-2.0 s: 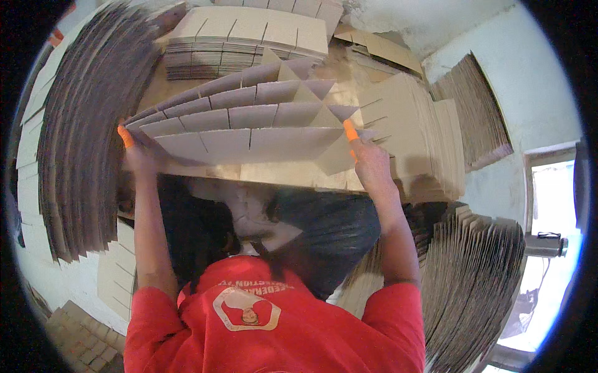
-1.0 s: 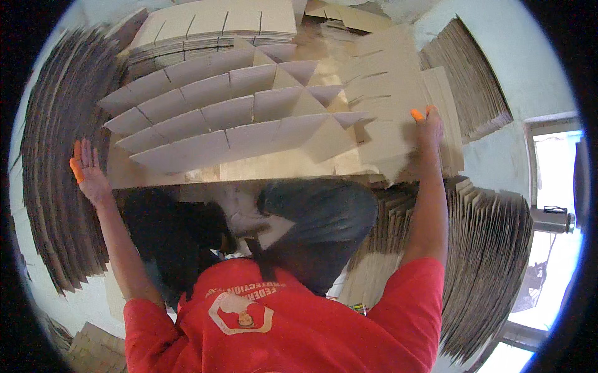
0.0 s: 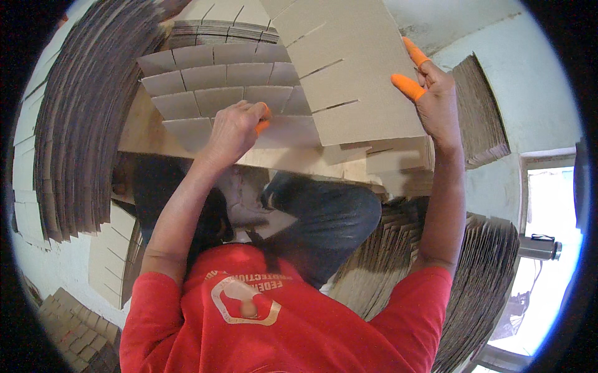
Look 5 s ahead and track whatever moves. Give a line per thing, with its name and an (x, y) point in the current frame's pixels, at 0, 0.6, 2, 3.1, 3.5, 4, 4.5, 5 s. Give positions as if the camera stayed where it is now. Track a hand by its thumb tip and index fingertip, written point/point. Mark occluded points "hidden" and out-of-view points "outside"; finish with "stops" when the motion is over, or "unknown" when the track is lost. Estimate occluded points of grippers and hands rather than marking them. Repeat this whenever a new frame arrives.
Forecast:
cardboard divider grid: (229, 93) (224, 93) (221, 90) (234, 95) (233, 100) (236, 101) (249, 94) (265, 93)
slotted cardboard sheet: (355, 65) (329, 77) (296, 78) (296, 78) (294, 84) (293, 85) (284, 87) (296, 95)
slotted cardboard sheet: hidden hidden hidden (398, 106) (398, 106) (398, 106) (398, 106) (397, 127)
left hand: (265, 124)/(266, 112) (274, 126)/(272, 117) (275, 120)/(277, 113) (221, 53)/(223, 46) (215, 57)/(220, 51) (217, 56)/(220, 51) (213, 57)/(221, 43) (209, 97)/(211, 66)
right hand: (391, 79)/(402, 40) (368, 80)/(374, 43) (331, 97)/(320, 59) (337, 120)/(328, 79) (337, 116)/(326, 79) (333, 117)/(317, 79) (313, 114)/(304, 100) (416, 149)/(430, 142)

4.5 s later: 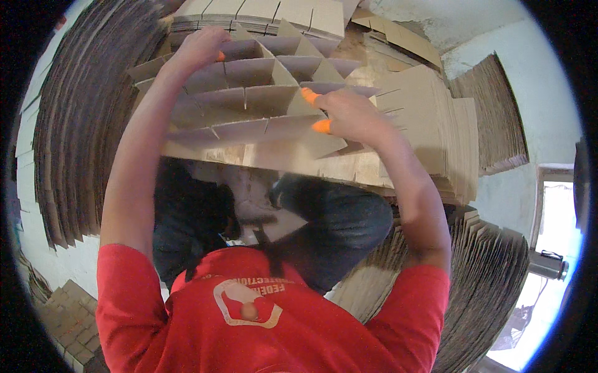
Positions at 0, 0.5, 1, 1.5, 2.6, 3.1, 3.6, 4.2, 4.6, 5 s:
cardboard divider grid: (252, 95) (269, 95) (251, 85) (229, 95) (208, 87) (210, 86) (252, 88) (268, 89) stops
slotted cardboard sheet: (290, 89) (302, 97) hidden hidden hidden hidden hidden hidden hidden hidden
slotted cardboard sheet: (411, 114) (414, 130) (469, 95) (339, 69) (259, 73) (248, 79) (255, 99) stops
slotted cardboard sheet: hidden hidden (407, 136) (407, 136) (407, 136) (407, 136) (407, 136) (415, 132) (417, 117) (417, 45)
left hand: (217, 53)/(225, 38) (208, 100)/(207, 68) (335, 86)/(329, 52) (230, 119)/(221, 93) (241, 123)/(244, 115) (243, 120)/(247, 114) (244, 128)/(246, 114) (199, 133)/(187, 106) (195, 131)/(186, 106) (188, 134)/(184, 116)
right hand: (323, 117)/(313, 101) (433, 153)/(447, 146) (474, 145)/(490, 141) (417, 97)/(440, 56) (334, 67)/(331, 22) (300, 80)/(286, 39) (290, 125)/(283, 98) (439, 147)/(449, 142) (446, 141)/(451, 140) (466, 82)/(487, 66)

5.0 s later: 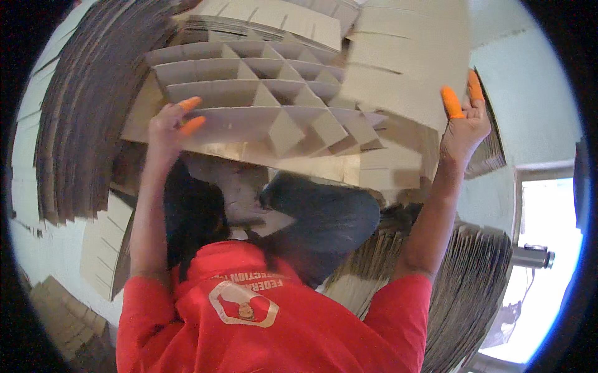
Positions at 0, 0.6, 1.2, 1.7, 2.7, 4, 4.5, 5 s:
cardboard divider grid: (262, 93) (204, 89) (206, 88) (245, 85) outside hidden hidden hidden
slotted cardboard sheet: (406, 58) (215, 63) (177, 76) (197, 76) hidden hidden hidden hidden
slotted cardboard sheet: hidden (401, 137) (401, 137) (401, 137) (401, 137) (463, 105) (429, 76) (375, 73)
left hand: (197, 123)/(195, 105) (209, 119)/(207, 113) (210, 116)/(209, 110) (214, 116)/(210, 90) outside (137, 8)/outside (282, 36)/(290, 17) (279, 38)/(289, 31)
right hand: (445, 88)/(463, 75) (288, 66)/(293, 25) (242, 88)/(238, 64) (261, 61)/(274, 48) (388, 95)/(412, 75) (459, 141)/(463, 142) (407, 112)/(419, 115) (364, 109)/(368, 105)

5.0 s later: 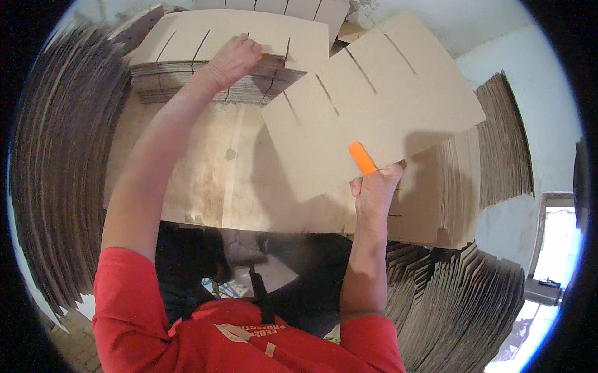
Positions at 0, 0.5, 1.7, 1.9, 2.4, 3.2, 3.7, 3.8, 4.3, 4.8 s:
slotted cardboard sheet: (374, 107) (380, 105) (358, 93) (357, 94) (368, 95) (364, 90) (355, 100) (352, 97) stops
long slotted cardboard strip: (229, 39) (224, 52) (235, 168) (235, 168) (238, 162) (244, 179) hidden hidden hidden hidden
long slotted cardboard strip: hidden hidden (223, 36) (227, 40) (219, 54) (224, 93) (245, 171) (245, 161) (247, 158) (248, 164)
long slotted cardboard strip: hidden hidden hidden hidden hidden (235, 41) (235, 41) (235, 41) (226, 51) (222, 83)
left hand: (246, 61)/(256, 50) (259, 66)/(270, 50) (261, 72)/(259, 49) (253, 64)/(256, 53) (263, 61)/(268, 52) (275, 121)/(277, 110) (290, 133)/(283, 97) (272, 79)/(263, 49) (256, 63)/(265, 51) (265, 77)/(268, 66)
right hand: (361, 155)/(367, 148) (360, 150)/(365, 147) (335, 158)/(333, 146) (323, 152)/(329, 154) (336, 160)/(334, 152) (347, 153)/(344, 158) (335, 157)/(336, 164) (332, 154)/(332, 159) (335, 163)/(333, 168) (340, 164)/(336, 167)

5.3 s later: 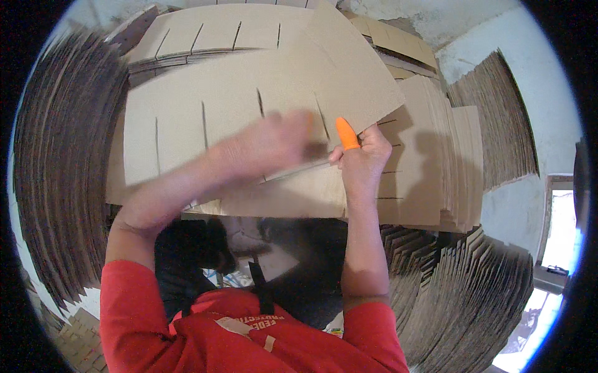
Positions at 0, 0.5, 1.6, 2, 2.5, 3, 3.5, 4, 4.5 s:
long slotted cardboard strip: (234, 112) (247, 128) (252, 135) (251, 172) hidden hidden hidden hidden hidden
long slotted cardboard strip: (220, 28) (217, 32) (217, 46) (222, 65) hidden hidden hidden hidden hidden
cardboard divider grid: hidden hidden hidden hidden (273, 145) (245, 152) (220, 146) (242, 143) (241, 142)
slotted cardboard sheet: (409, 159) (409, 159) (409, 159) (409, 159) (409, 159) (409, 159) (409, 159) (409, 159) (408, 147)
left hand: (289, 152)/(298, 138) (247, 50)/(245, 35) (269, 43)/(278, 26) (288, 86)/(301, 67) (209, 201)/(205, 141) (126, 195)/(123, 166) (101, 201)/(108, 177) (98, 165)/(114, 143) (94, 186)/(96, 169)
right hand: (342, 135)/(342, 132) (340, 132)/(345, 134) (329, 149)/(340, 149) (333, 129)/(373, 101) (336, 106)/(336, 59) (291, 87)/(290, 66) (331, 213)/(330, 175) (369, 181)/(371, 159) (439, 163)/(449, 161)

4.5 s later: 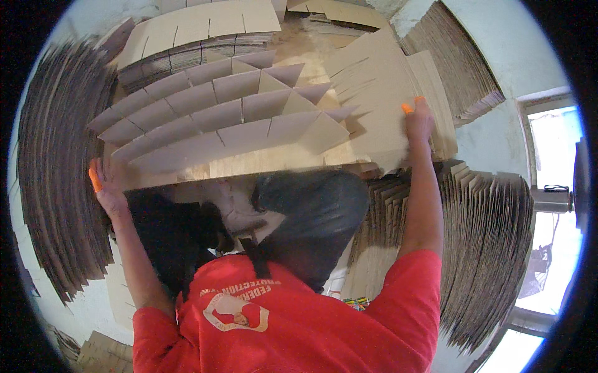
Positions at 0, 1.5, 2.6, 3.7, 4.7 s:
cardboard divider grid: (222, 117) (183, 119) (189, 121) (231, 112) (162, 128)
slotted cardboard sheet: (372, 95) (270, 75) (243, 89) (256, 108) hidden
slotted cardboard sheet: hidden hidden (363, 85) (379, 104) (160, 113)
left hand: (92, 173)/(92, 160) (224, 144)/(223, 135) (177, 76)/(176, 72) (196, 110)/(189, 74) (189, 153)/(185, 146)
right hand: (405, 105)/(414, 101) (307, 60)/(302, 19) (269, 81)/(260, 61) (401, 119)/(411, 106) (283, 82)/(282, 24)

